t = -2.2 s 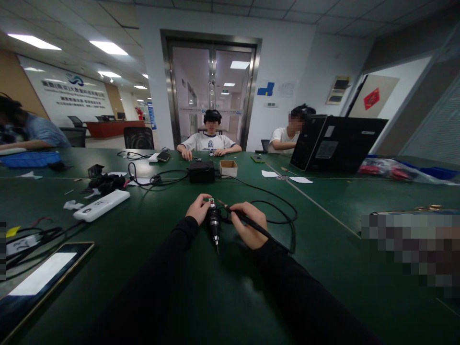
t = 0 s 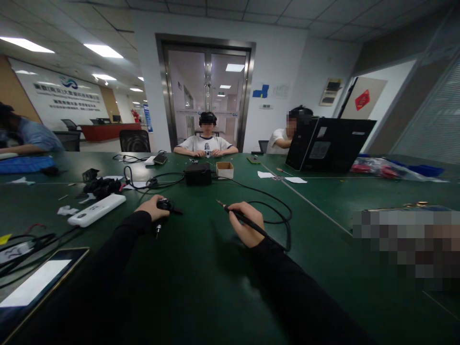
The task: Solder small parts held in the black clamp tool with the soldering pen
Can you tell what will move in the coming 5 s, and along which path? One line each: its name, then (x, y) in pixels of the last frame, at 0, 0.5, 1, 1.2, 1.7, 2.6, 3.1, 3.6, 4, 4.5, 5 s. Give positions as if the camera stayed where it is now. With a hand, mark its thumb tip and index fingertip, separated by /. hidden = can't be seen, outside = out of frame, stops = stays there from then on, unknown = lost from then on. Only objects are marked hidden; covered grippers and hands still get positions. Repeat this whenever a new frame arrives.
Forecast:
black clamp tool with metal tip: hidden hidden (131, 206) (130, 205) (131, 205) (207, 223) (214, 227) stops

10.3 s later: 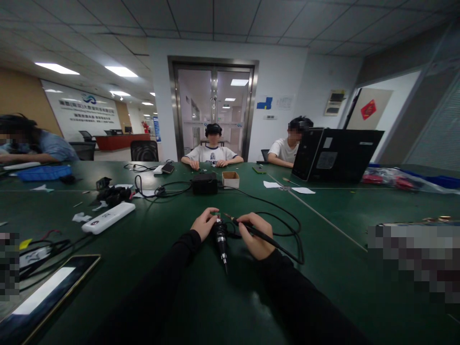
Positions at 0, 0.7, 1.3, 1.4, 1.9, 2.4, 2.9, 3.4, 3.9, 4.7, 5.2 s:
black clamp tool with metal tip: (221, 237) (220, 237) (219, 237) (214, 233) (146, 213) (156, 217) (217, 232) (220, 237) stops
left hand: (216, 217)/(219, 212) (215, 216)/(219, 215) (227, 242)/(221, 221) (219, 239)/(216, 219) (152, 216)/(146, 206) (168, 224)/(161, 211) (227, 236)/(216, 219) (213, 212)/(215, 215) (215, 215)/(218, 212) stops
right hand: (242, 223)/(238, 225) (242, 223)/(238, 224) (244, 221)/(240, 223) (244, 221)/(240, 223) (243, 222)/(239, 224) (243, 222)/(239, 224) (243, 219)/(239, 218) (239, 218)/(237, 215) (239, 220)/(235, 216) (236, 225)/(231, 223) (236, 226)/(231, 225)

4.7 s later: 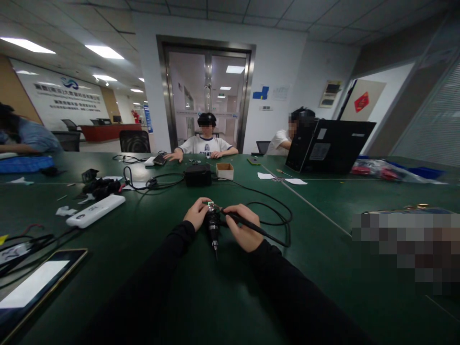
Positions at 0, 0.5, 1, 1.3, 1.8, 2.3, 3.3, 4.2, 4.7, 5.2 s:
black soldering pen: (241, 219) (240, 221) (243, 219) (242, 220) (240, 221) (242, 220) (245, 218) (250, 214) stops
black clamp tool with metal tip: (213, 225) (213, 226) (212, 224) (213, 225) (213, 226) (213, 225) (212, 225) (215, 225) (150, 208) (119, 209)
left hand: (209, 207)/(211, 203) (207, 207)/(211, 202) (208, 207)/(210, 203) (208, 207)/(210, 202) (208, 207)/(210, 202) (208, 207)/(210, 202) (207, 207)/(209, 201) (222, 231)/(214, 209) (154, 213)/(147, 198) (123, 212)/(113, 200)
right hand: (229, 215)/(224, 214) (229, 217)/(223, 216) (231, 216)/(226, 215) (230, 216)/(225, 216) (230, 217)/(225, 216) (231, 216)/(226, 216) (234, 214)/(229, 213) (240, 211)/(236, 210) stops

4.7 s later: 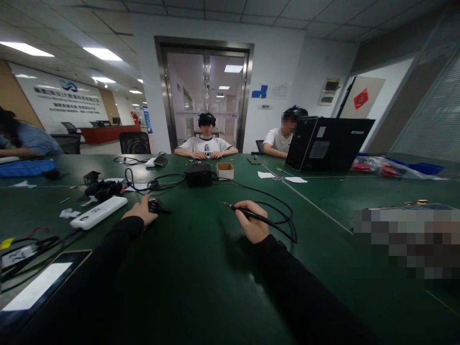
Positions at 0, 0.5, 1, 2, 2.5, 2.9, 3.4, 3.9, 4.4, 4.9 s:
black soldering pen: (249, 213) (249, 213) (248, 213) (248, 212) (245, 215) (242, 220) (240, 220) (240, 221) (242, 223) (241, 225)
black clamp tool with metal tip: (152, 209) (121, 210) (147, 210) (210, 225) stops
left hand: (156, 214)/(149, 199) (126, 214)/(115, 202) (161, 215)/(148, 203) (206, 203)/(204, 207) (207, 208)/(208, 204) stops
right hand: (239, 210)/(235, 209) (239, 210)/(235, 209) (238, 210)/(234, 210) (238, 210)/(234, 210) (234, 213)/(229, 213) (229, 217)/(224, 215) (227, 218)/(222, 216) stops

